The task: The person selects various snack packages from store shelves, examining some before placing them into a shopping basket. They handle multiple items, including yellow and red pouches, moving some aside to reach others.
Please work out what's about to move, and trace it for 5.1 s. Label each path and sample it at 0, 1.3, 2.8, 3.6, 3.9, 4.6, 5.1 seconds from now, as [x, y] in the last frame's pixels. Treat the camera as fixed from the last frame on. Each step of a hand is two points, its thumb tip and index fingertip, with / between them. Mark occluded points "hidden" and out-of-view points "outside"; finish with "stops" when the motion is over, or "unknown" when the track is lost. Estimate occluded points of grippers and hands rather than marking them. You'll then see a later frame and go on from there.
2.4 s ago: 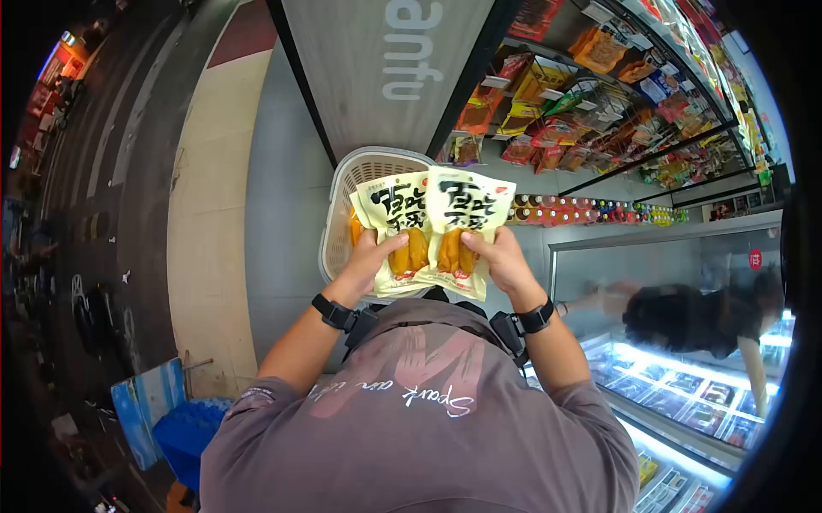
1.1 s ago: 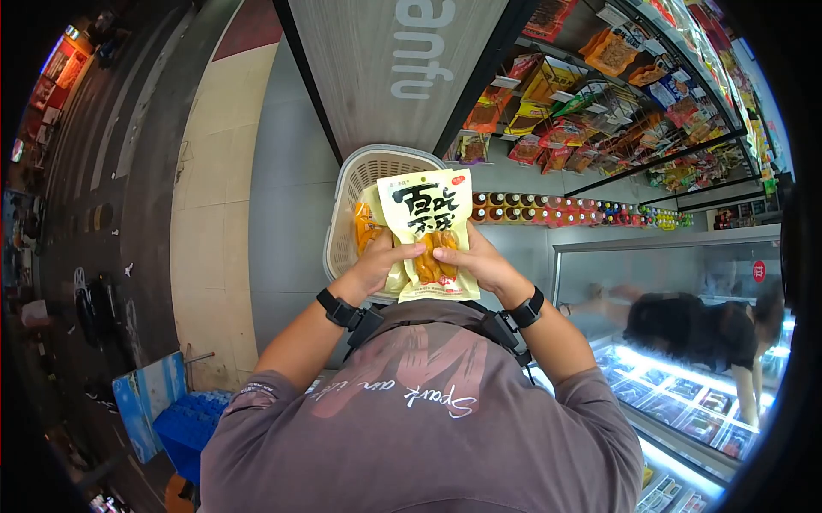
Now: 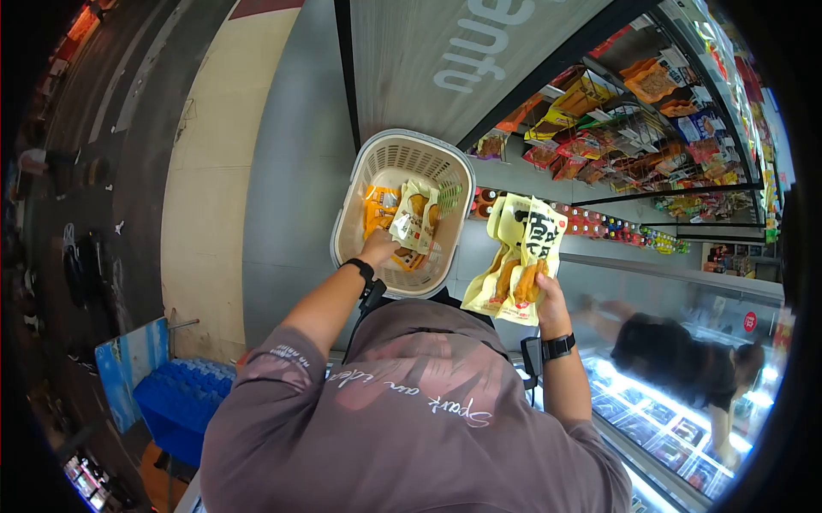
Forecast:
yellow snack pouch with black calligraphy: [530, 260] [546, 274] [474, 243] [548, 281] [629, 290] [671, 254] [682, 237]
yellow snack pouch with black calligraphy: [509, 254] [525, 270] [433, 234] hidden hidden hidden hidden
yellow snack pouch with black calligraphy: [493, 250] [511, 267] [421, 218] hidden hidden hidden hidden
left hand: [400, 246]/[393, 241] [424, 235]/[420, 232] [445, 240]/[457, 224] [544, 301]/[538, 272] [628, 304]/[623, 283] [678, 253]/[670, 244] [685, 236]/[675, 228]
right hand: [537, 278]/[526, 256] [549, 286]/[543, 271] [476, 257]/[474, 233] [560, 311]/[553, 284] [632, 314]/[627, 300] [668, 273]/[667, 271] [686, 251]/[681, 248]

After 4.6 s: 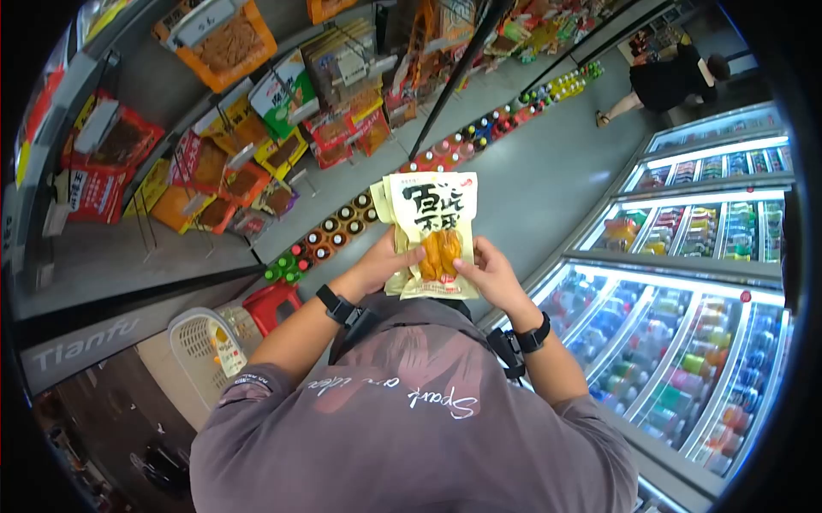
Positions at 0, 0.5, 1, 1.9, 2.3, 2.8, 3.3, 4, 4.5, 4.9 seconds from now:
yellow snack pouch with black calligraphy: [437, 235] [472, 160] [595, 127] [657, 92] [669, 84] [665, 49] [648, 12] [644, 3] [641, 1] outside
yellow snack pouch with black calligraphy: hidden hidden hidden [638, 81] [649, 70] [645, 44] [638, 24] stops
yellow snack pouch with black calligraphy: hidden hidden hidden [629, 67] [641, 57] [636, 32] [630, 14] [644, 21] stops
left hand: [425, 247]/[427, 219] [454, 176]/[446, 162] [581, 131]/[564, 126] [642, 84]/[637, 82] [653, 74]/[647, 71] [649, 46]/[642, 44] [643, 28]/[633, 22] [651, 30]/[641, 25] stops
right hand: [455, 262]/[460, 252] [486, 187]/[479, 182] [594, 151]/[590, 152] [658, 111]/[653, 111] [668, 98]/[664, 96] [665, 61]/[662, 60] [648, 20]/[645, 18] [643, 8]/[640, 6] [640, 5]/[636, 3] outside

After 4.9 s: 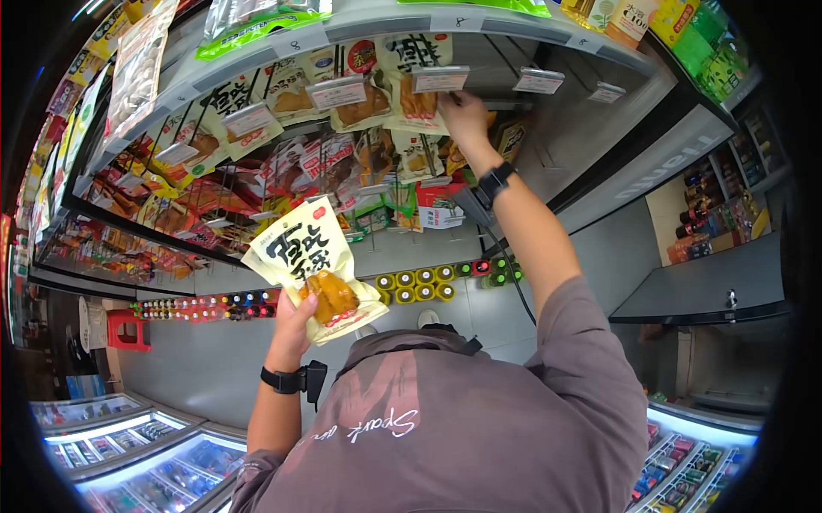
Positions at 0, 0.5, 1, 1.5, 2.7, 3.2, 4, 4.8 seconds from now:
yellow snack pouch with black calligraphy: [419, 83] [403, 60] [403, 60] [403, 60] [403, 60] [403, 60] hidden hidden
yellow snack pouch with black calligraphy: [319, 269] [325, 264] [377, 236] [421, 143] [418, 132] [412, 132] [404, 62] [404, 62]
yellow snack pouch with black calligraphy: [271, 264] [281, 259] [326, 253] [312, 266] hidden [305, 275] [305, 272] [424, 150]
left hand: [315, 296]/[310, 266] [311, 278]/[316, 259] [340, 257]/[345, 242] [317, 277]/[315, 258] unknown
right hand: [443, 93]/[443, 90] [392, 217]/[394, 213] [415, 240]/[422, 239] [460, 158]/[467, 160] [460, 149]/[466, 151] [457, 148]/[463, 151] [426, 126]/[437, 121] [438, 169]/[434, 151]

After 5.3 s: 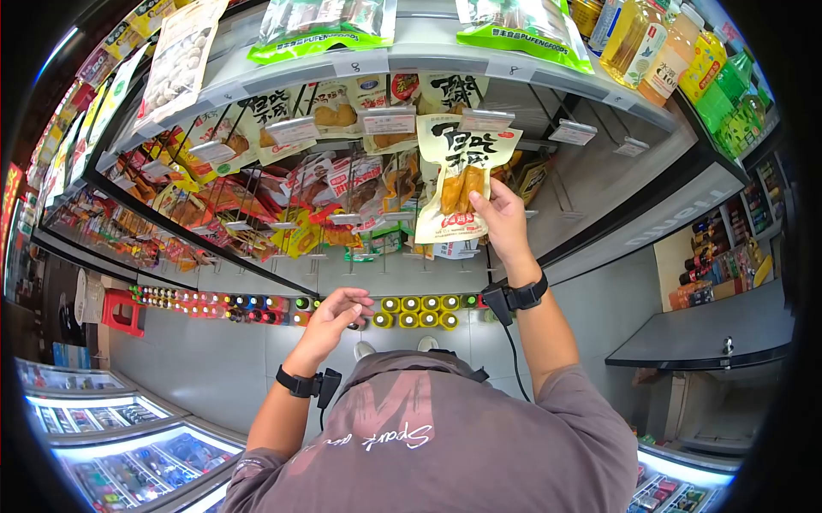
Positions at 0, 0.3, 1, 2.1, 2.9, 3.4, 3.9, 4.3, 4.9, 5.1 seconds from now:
yellow snack pouch with black calligraphy: [460, 177] [464, 182] [454, 128] [443, 104] hidden hidden hidden hidden hidden hidden
left hand: [359, 308]/[366, 295] [362, 307]/[369, 294] [362, 307]/[370, 297] [276, 384]/[279, 382] [209, 429]/[212, 428] [163, 427]/[166, 427] [134, 398]/[135, 399] [85, 345]/[87, 345] [85, 306]/[88, 308] [87, 304]/[91, 306]
right hand: [473, 194]/[468, 178] [475, 199]/[472, 181] [463, 142]/[467, 136] [352, 325]/[352, 320] [238, 335]/[243, 333] [134, 330]/[137, 328] [132, 311]/[136, 309] [125, 311]/[128, 312] [112, 320]/[116, 320] [101, 330]/[103, 331]

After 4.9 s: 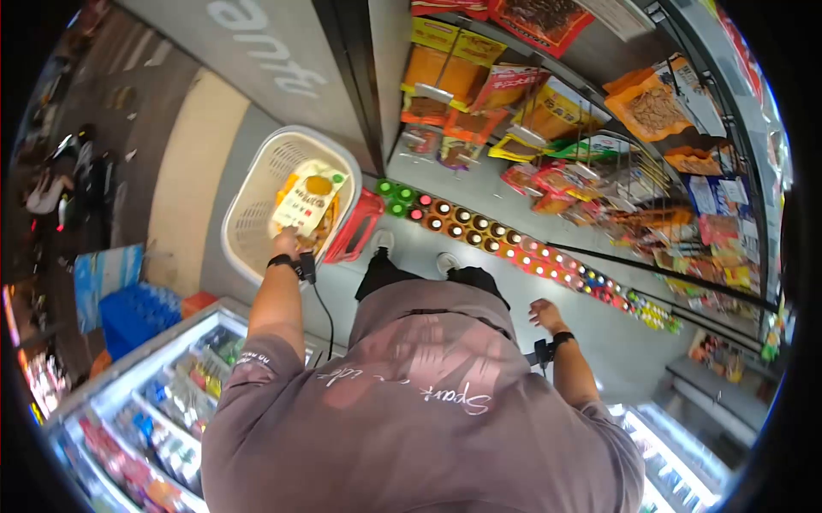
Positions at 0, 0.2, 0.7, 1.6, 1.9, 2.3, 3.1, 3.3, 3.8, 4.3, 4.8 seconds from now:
white Wuqiong chicken pouch: [308, 199] [309, 196] [309, 187] [388, 238] [544, 324] [624, 417] [674, 422] [681, 418] [705, 412] [735, 367] [747, 338]
white Wuqiong chicken pouch: hidden hidden hidden [352, 216] [527, 324] [624, 385] [679, 400] [685, 394] [705, 386] [726, 358] [732, 348]
white Wuqiong chicken pouch: hidden hidden hidden [312, 240] [518, 327] [638, 370] [691, 384] [697, 379] [717, 372] [734, 343] [740, 335]
left hand: [295, 225]/[295, 226] [296, 215]/[297, 219] [305, 193]/[303, 194] [352, 229]/[371, 218] [551, 266]/[556, 272] [660, 373]/[648, 388] [683, 397]/[683, 394] [689, 391]/[689, 389] [710, 382]/[710, 377] [730, 354]/[730, 348] [735, 345]/[736, 337]
right hand: [533, 308]/[530, 306] [512, 335]/[510, 334] [506, 301]/[504, 298] [442, 260]/[456, 199] [542, 336]/[538, 298] [612, 419]/[616, 401] [661, 426]/[662, 421] [667, 423]/[668, 418] [694, 416]/[695, 413] [729, 370]/[730, 367] [743, 337]/[744, 333]

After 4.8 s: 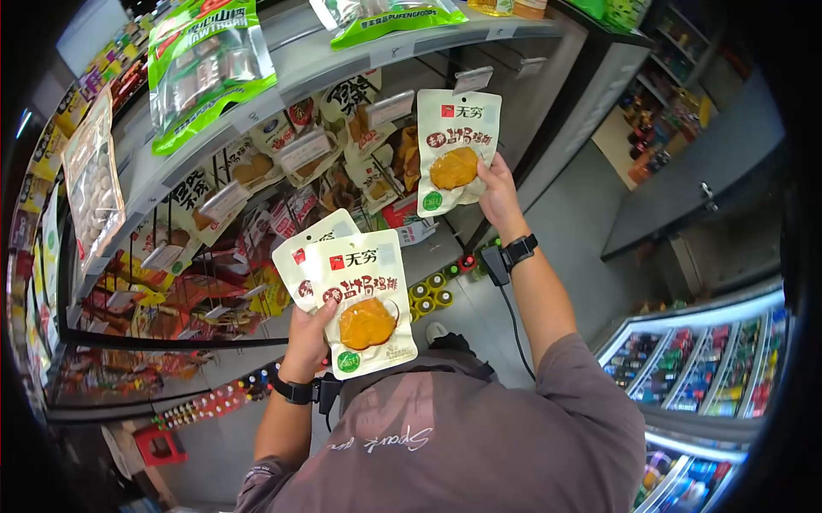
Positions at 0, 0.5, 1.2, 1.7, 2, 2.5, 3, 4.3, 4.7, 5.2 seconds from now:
white Wuqiong chicken pouch: [456, 151] [457, 132] [457, 139] [429, 114] [408, 93] [408, 88] [408, 88] hidden hidden hidden
white Wuqiong chicken pouch: [365, 303] [409, 276] [398, 285] [392, 286] [395, 286] [407, 267] [464, 178] [406, 92] [410, 86] [410, 86]
white Wuqiong chicken pouch: [304, 267] [328, 263] [325, 279] [321, 283] [319, 283] [337, 258] [364, 266] [354, 284] [384, 275] [452, 148]
left hand: [335, 302]/[328, 276] [367, 290]/[358, 269] [364, 298]/[355, 279] [360, 302]/[348, 282] [359, 305]/[348, 286] [379, 276]/[368, 259] [357, 271]/[354, 256] [349, 296]/[343, 279] [380, 287]/[379, 270] [401, 290]/[398, 271]
right hand: [479, 159]/[473, 144] [472, 140]/[465, 129] [478, 143]/[469, 135] [452, 113]/[445, 112] [426, 93]/[430, 89] [416, 273]/[418, 248] [475, 174]/[476, 159] [424, 91]/[434, 82] [404, 274]/[389, 261] [464, 153]/[461, 135]

